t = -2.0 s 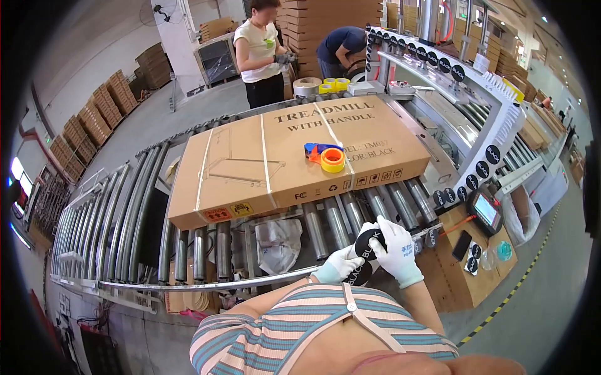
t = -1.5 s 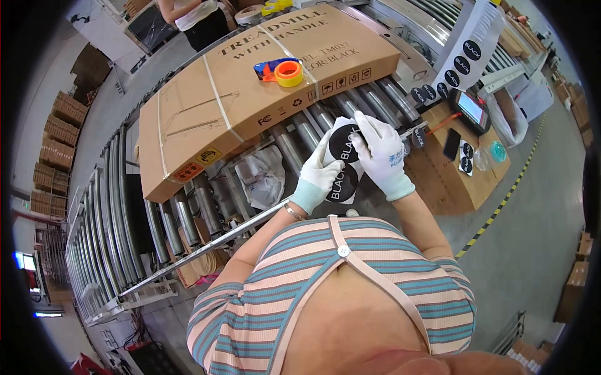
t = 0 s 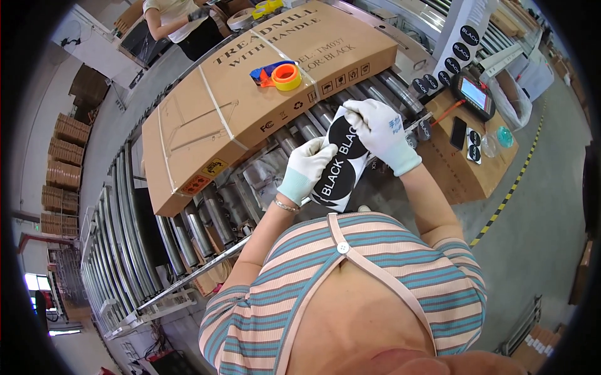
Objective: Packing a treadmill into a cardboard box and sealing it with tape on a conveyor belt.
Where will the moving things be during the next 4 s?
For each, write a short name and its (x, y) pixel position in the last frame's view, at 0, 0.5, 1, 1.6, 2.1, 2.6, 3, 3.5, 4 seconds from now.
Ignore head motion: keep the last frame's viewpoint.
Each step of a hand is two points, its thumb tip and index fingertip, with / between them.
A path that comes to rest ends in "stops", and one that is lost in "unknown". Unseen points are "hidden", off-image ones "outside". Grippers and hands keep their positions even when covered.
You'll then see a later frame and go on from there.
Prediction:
stack of BLACK sticker sheets: (340, 159) (337, 159) (338, 152) (340, 169) (338, 167) (363, 183) (406, 161) (393, 148) (354, 176)
two-sticker backing sheet: hidden hidden hidden hidden hidden hidden (436, 178) (417, 157) (373, 170)
round BLACK sticker: hidden hidden hidden hidden hidden hidden (441, 163) (416, 140) (370, 153)
round BLACK sticker: hidden hidden hidden hidden hidden hidden (429, 194) (418, 176) (375, 189)
left hand: (334, 148)/(337, 142) (330, 143)/(319, 116) (329, 146)/(314, 114) (342, 167)/(352, 158) (340, 164)/(345, 154) (364, 174)/(372, 172) (416, 153)/(413, 136) (400, 117)/(399, 122) (356, 131)/(365, 127)
right hand: (350, 117)/(349, 107) (348, 123)/(344, 104) (345, 119)/(342, 103) (340, 139)/(339, 128) (344, 148)/(348, 127) (379, 160)/(378, 159) (453, 162)/(450, 157) (426, 134)/(423, 131) (366, 144)/(363, 127)

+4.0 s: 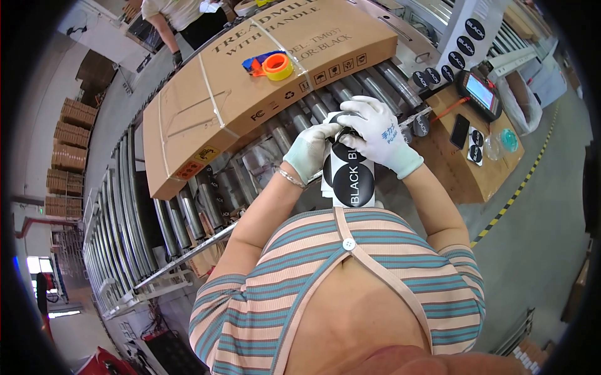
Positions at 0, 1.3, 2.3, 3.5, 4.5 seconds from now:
stack of BLACK sticker sheets: (333, 169) (285, 182) (296, 165) (289, 192) (347, 180)
two-sticker backing sheet: (352, 164) (299, 182) (335, 157) (278, 167) (361, 155)
round BLACK sticker: (350, 146) (373, 151) (388, 142) stops
round BLACK sticker: (353, 184) (309, 196) (338, 176) (346, 159) (391, 145)
left hand: (337, 123)/(348, 119) (268, 162)/(275, 157) (285, 143)/(298, 150) (264, 168)/(268, 165) (351, 148)/(350, 153)
right hand: (346, 137)/(342, 119) (368, 151)/(382, 152) (345, 158)/(342, 158) (352, 159)/(356, 154) (366, 175)/(362, 177)

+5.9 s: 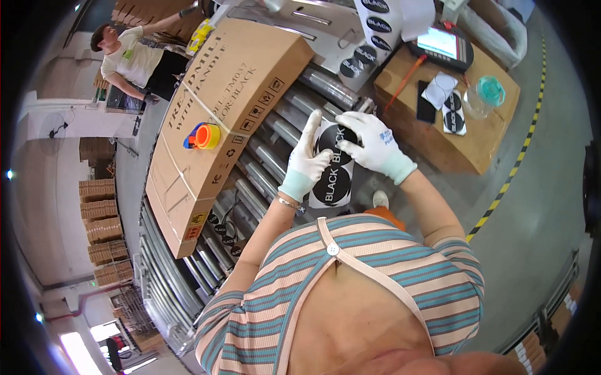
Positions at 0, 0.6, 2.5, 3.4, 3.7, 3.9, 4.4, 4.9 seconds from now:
stack of BLACK sticker sheets: (333, 164) (279, 205) (243, 247) (255, 241) (266, 254) (267, 254) (274, 258) (273, 256)
two-sticker backing sheet: (333, 164) (281, 207) (236, 247) (261, 247) (265, 244) (267, 240) (259, 238) (253, 240)
round BLACK sticker: (337, 144) (294, 180) (298, 193) (296, 200) (296, 203) stops
round BLACK sticker: (331, 185) (282, 223) (244, 260) (264, 262) (268, 259) (273, 255) (268, 249) (258, 255)
left hand: (330, 157)/(316, 114) (268, 173)/(271, 171) (217, 231)/(227, 224) (241, 224)/(246, 222) (243, 230)/(251, 228) (252, 235)/(259, 234) (255, 238)/(263, 239) (249, 237)/(256, 236)
right hand: (345, 145)/(342, 118) (286, 179)/(280, 172) (303, 211)/(314, 207) (271, 223)/(273, 211) (263, 217)/(261, 211) (260, 212)/(259, 206) (268, 248)/(251, 239) (260, 249)/(253, 246)

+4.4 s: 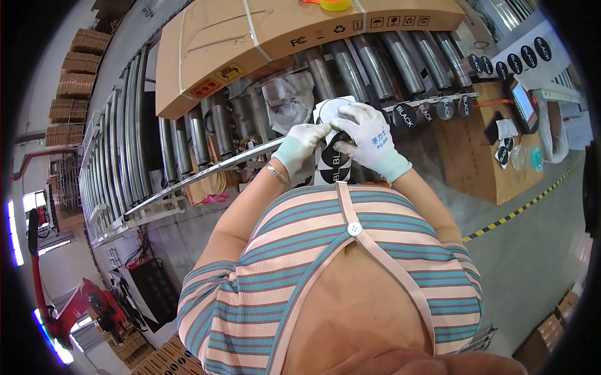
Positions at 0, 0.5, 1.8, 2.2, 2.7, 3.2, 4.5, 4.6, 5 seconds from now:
stack of BLACK sticker sheets: (332, 161) (331, 158) (305, 142) (322, 150) (380, 142) (431, 123) (443, 111) (438, 110) (406, 111)
two-sticker backing sheet: (335, 127) (326, 125) (309, 124) (333, 134) (401, 139) (506, 156) (501, 118) stops
two-sticker backing sheet: hidden hidden hidden hidden hidden (432, 121) (443, 111) (439, 111) (407, 112)
round BLACK sticker: (338, 145) (330, 145) (347, 134) hidden hidden hidden hidden hidden hidden
round BLACK sticker: hidden hidden hidden hidden hidden (441, 107) (450, 98) (446, 98) (415, 94)
round BLACK sticker: hidden hidden hidden hidden hidden (423, 136) (437, 126) (432, 128) (401, 130)
left hand: (327, 125)/(330, 132) (315, 120)/(322, 124) (297, 119)/(298, 125) (323, 127)/(320, 132) (387, 118)/(384, 122) (428, 103)/(425, 106) (437, 100)/(433, 100) (430, 99)/(426, 101) (397, 98)/(394, 100)
right hand: (342, 144)/(335, 121) (336, 139)/(335, 130) (345, 133)/(344, 129) (343, 114)/(344, 90) (415, 119)/(416, 116) (488, 152)/(488, 151) (457, 101)/(460, 83) (456, 99)/(460, 84) (430, 90)/(434, 76)

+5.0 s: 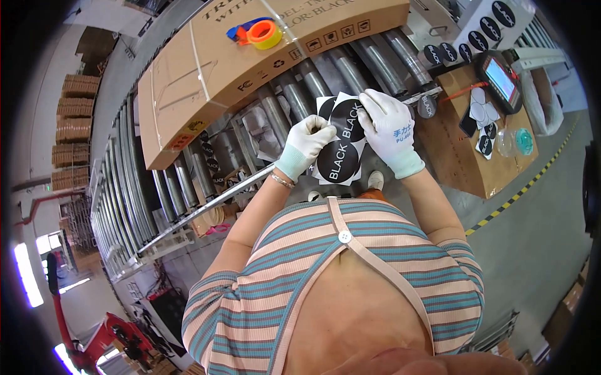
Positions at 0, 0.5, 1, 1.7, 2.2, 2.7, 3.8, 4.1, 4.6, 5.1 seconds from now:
stack of BLACK sticker sheets: (341, 141) (302, 157) (294, 162) (300, 162) (297, 166) (297, 168) (304, 185) (281, 177) (235, 188) (230, 200)
two-sticker backing sheet: (343, 141) (303, 157) (295, 162) (301, 162) (298, 165) (298, 168) (298, 183) (269, 173) (233, 182) (229, 197)
round BLACK sticker: (348, 120) (306, 136) (295, 140) (304, 139) (299, 145) (298, 147) (289, 164) (279, 168) (313, 184) (311, 164)
round BLACK sticker: (338, 161) (301, 176) (296, 180) (301, 181) (299, 182) (297, 185) (303, 200) (283, 180) (242, 195) (237, 211)
left hand: (332, 128)/(331, 129) (296, 140)/(296, 142) (285, 146)/(284, 149) (292, 149)/(290, 122) (291, 151)/(286, 120) (288, 153)/(286, 124) (280, 145)/(288, 139) (260, 147)/(272, 144) (208, 169)/(214, 162) (202, 179)/(211, 173)
right hand: (363, 111)/(363, 96) (321, 126)/(313, 113) (306, 127)/(296, 116) (309, 126)/(303, 109) (308, 132)/(296, 122) (304, 130)/(294, 122) (287, 158)/(279, 153) (278, 160)/(278, 156) (310, 181)/(319, 175) (309, 159)/(320, 158)

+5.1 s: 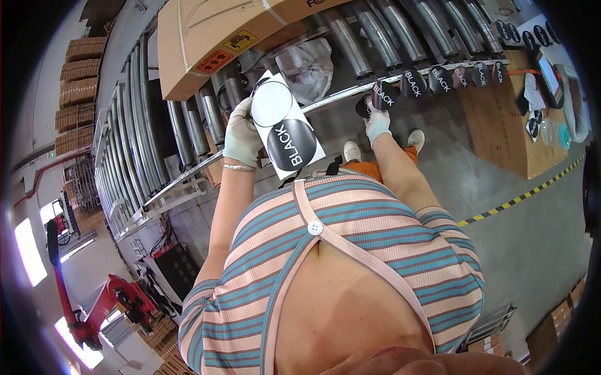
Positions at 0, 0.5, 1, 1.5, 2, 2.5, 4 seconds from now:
stack of BLACK sticker sheets: (284, 129) (279, 112) (292, 120) (288, 123) (276, 134) (273, 149) (398, 17)
two-sticker backing sheet: (283, 125) (293, 119) (291, 78) (271, 86) (255, 113) (256, 129) (443, 16)
round BLACK sticker: (292, 144) (317, 136) (330, 91) (316, 100) (309, 77) (343, 108) (386, 95)
left hand: (248, 100)/(261, 93) (254, 86)/(262, 84) (256, 85)/(272, 90) (264, 90)/(272, 88) (242, 122)/(249, 119) (242, 135)/(250, 130) (412, 24)/(409, 19)
right hand: (366, 100)/(376, 102) (316, 120)/(315, 121) (315, 75)/(314, 74) (281, 95)/(263, 86) (278, 68)/(283, 61) (321, 103)/(328, 96) (461, 36)/(465, 23)

